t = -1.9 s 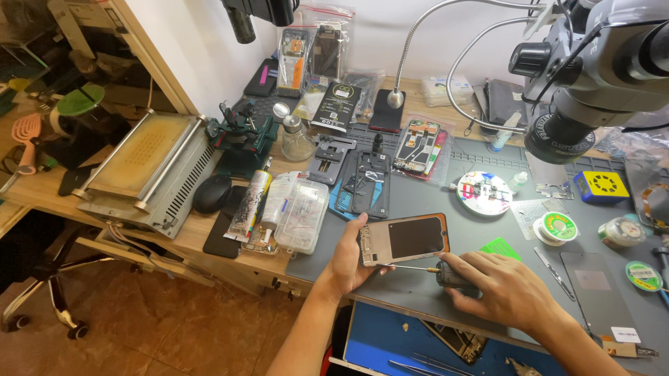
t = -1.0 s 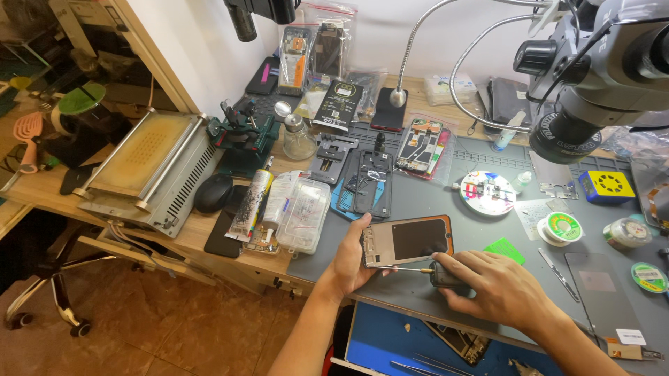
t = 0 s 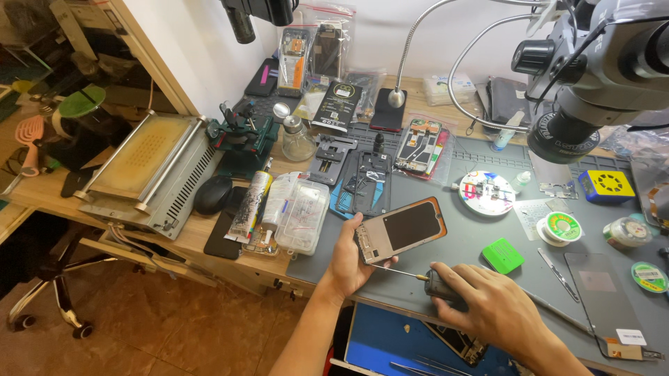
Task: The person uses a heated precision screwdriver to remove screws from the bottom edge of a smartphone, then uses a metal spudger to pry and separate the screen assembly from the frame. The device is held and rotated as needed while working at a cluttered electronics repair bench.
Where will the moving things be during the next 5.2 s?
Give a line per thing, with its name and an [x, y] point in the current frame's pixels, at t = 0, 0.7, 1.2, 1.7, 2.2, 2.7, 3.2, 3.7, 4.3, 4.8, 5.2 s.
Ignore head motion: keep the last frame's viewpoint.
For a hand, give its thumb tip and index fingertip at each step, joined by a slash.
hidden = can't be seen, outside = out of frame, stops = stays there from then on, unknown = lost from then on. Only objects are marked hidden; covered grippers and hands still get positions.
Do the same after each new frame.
smartphone frame with orange end: [401, 230] [384, 210] [380, 208] [387, 209] [390, 209] [393, 212] [393, 213] [406, 254] [412, 234] [384, 220] [390, 229]
black electric precision screwdriver: [452, 292] [447, 298] [444, 299] [442, 305] [443, 308] [461, 303] [460, 308] [473, 290] [463, 282] [475, 290] [474, 300]
left hand: [360, 213]/[397, 221] [346, 216]/[374, 209] [342, 217]/[374, 208] [347, 219]/[380, 207] [350, 218]/[381, 207] [353, 221]/[384, 214] [354, 221]/[386, 214] [368, 217]/[402, 237] [407, 268]/[421, 238] [380, 228]/[399, 210] [384, 232]/[404, 222]
right hand: [437, 300]/[436, 266] [432, 305]/[435, 270] [431, 307]/[430, 274] [428, 312]/[428, 279] [430, 316]/[432, 280] [447, 312]/[455, 276] [446, 314]/[452, 278] [448, 299]/[460, 266] [426, 295]/[449, 262] [462, 291]/[462, 266] [458, 309]/[467, 268]

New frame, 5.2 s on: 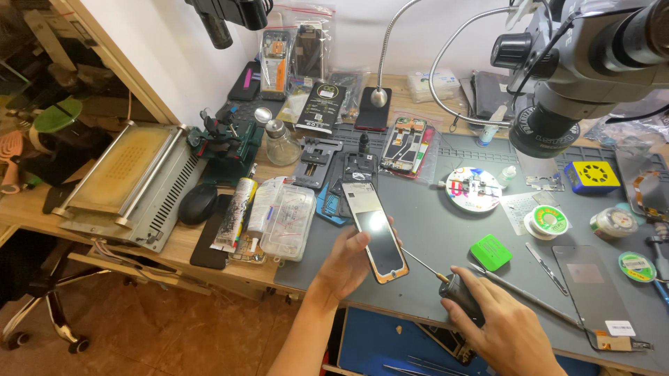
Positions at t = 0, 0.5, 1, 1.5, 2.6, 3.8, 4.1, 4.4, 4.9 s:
left hand: [369, 235]/[390, 223] [374, 239]/[393, 222] [378, 238]/[400, 228] [371, 224]/[401, 229] [358, 220]/[390, 223] stops

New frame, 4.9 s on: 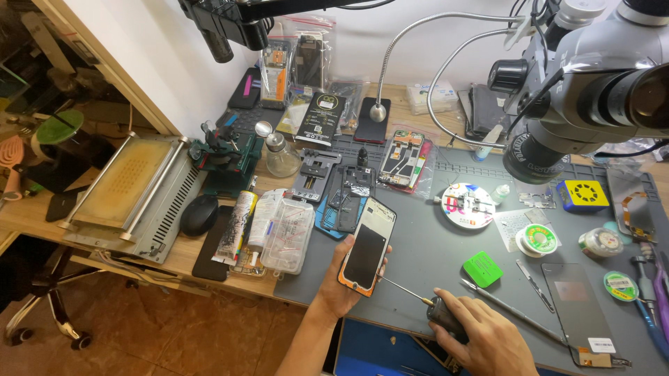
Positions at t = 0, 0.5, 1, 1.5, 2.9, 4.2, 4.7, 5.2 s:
black electric precision screwdriver: [450, 320] [449, 321] [450, 323] [454, 320] [474, 313] [494, 314] [497, 315] [490, 318]
left hand: [352, 236]/[383, 239] [351, 236]/[383, 237] [351, 236]/[382, 236] [352, 253]/[367, 224] stops
right hand: [435, 327]/[438, 290] [434, 330]/[437, 293] [435, 333]/[437, 296] [439, 326]/[449, 290] [460, 320]/[466, 287] [425, 237]/[423, 247] [429, 234]/[422, 237] [413, 242]/[414, 248]

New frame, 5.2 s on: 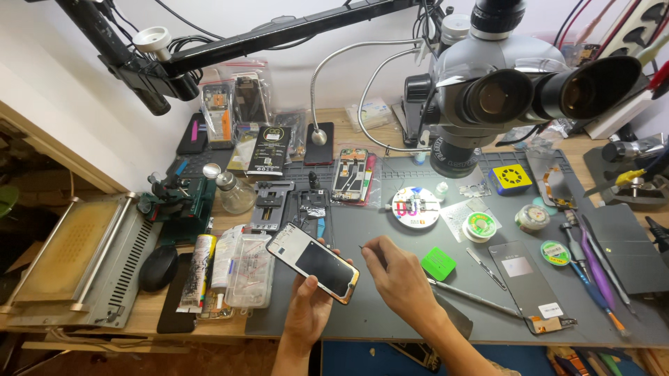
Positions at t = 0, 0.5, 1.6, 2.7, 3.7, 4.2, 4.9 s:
smartphone frame with orange end: [314, 263] [315, 262] [314, 263] [346, 264] [364, 282] [358, 286] [358, 286]
black electric precision screwdriver: [445, 308] [448, 305] [446, 308] [443, 282] [454, 288] [394, 358] [401, 367]
left hand: [313, 275]/[322, 244] [315, 276]/[322, 243] [315, 275]/[323, 243] [356, 283]/[340, 246] [382, 294]/[358, 256] [407, 298]/[422, 303] [404, 298]/[419, 315]
right hand: [365, 252]/[368, 257] [371, 246]/[370, 250] [367, 250]/[367, 252] [502, 247]/[501, 242] [478, 255]/[473, 255] [485, 272]/[488, 257] [478, 280]/[471, 267]

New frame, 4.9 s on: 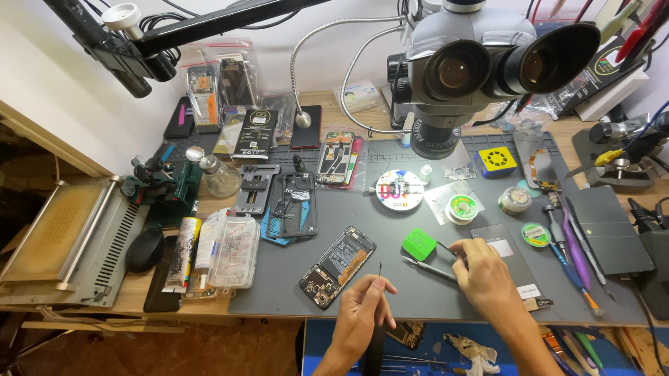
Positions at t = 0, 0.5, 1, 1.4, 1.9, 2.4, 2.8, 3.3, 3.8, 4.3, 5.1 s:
black electric precision screwdriver: [374, 345] [370, 352] [372, 351] [368, 349] [361, 345] [355, 341] [355, 337] [393, 321] [478, 258] [473, 262] [477, 256]
small silver craft knife: [454, 253] [412, 283] [406, 288] [403, 289] [406, 291] [437, 278] [460, 268] [488, 256] stops
left hand: [380, 280]/[395, 296] [394, 294]/[397, 297] [394, 290]/[400, 293] [395, 290]/[393, 307] [396, 292]/[388, 312] [363, 286]/[366, 297] [342, 275]/[348, 285] [345, 247]/[358, 251] [363, 272]/[328, 243] [361, 268]/[331, 245] [321, 248]/[347, 231]
right hand: [460, 263]/[454, 251] [403, 289]/[394, 277] [403, 287]/[388, 285] [404, 288]/[391, 288] [412, 291]/[401, 292] [413, 348]/[422, 344] [423, 336]/[422, 336] [410, 324]/[397, 273] [466, 272]/[473, 237] [463, 268]/[476, 235] [426, 356]/[427, 353]

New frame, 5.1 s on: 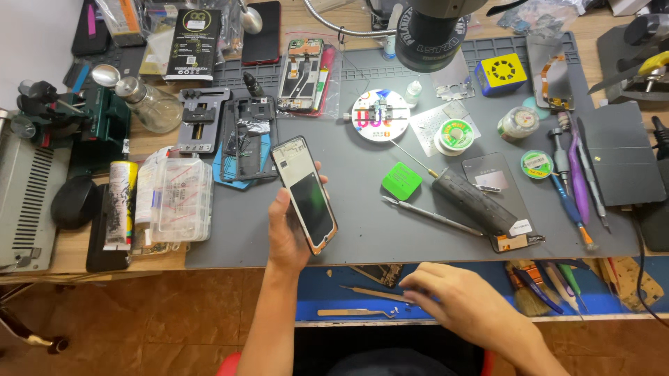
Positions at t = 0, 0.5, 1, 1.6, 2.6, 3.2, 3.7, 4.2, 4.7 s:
smartphone frame with orange end: [304, 194] [295, 201] [295, 203] [296, 204] [317, 205] [324, 203] stops
long metal spudger: [437, 217] [437, 217] [437, 217] [437, 217] [462, 212] [392, 160] [392, 160] [391, 166] [396, 186]
left hand: [283, 190]/[316, 166] [270, 193]/[302, 168] [268, 196]/[304, 170] [268, 195]/[299, 169] [317, 196]/[332, 179] [328, 192]/[339, 205] [327, 194]/[340, 202] [332, 198]/[339, 202] [332, 197]/[337, 204]
right hand: [406, 296]/[407, 292] [474, 234]/[470, 219] [578, 202]/[585, 190] [466, 200]/[477, 173] [416, 212]/[421, 208] [348, 150]/[345, 144] [344, 154]/[350, 150] [340, 156]/[347, 153] [345, 166]/[356, 168]

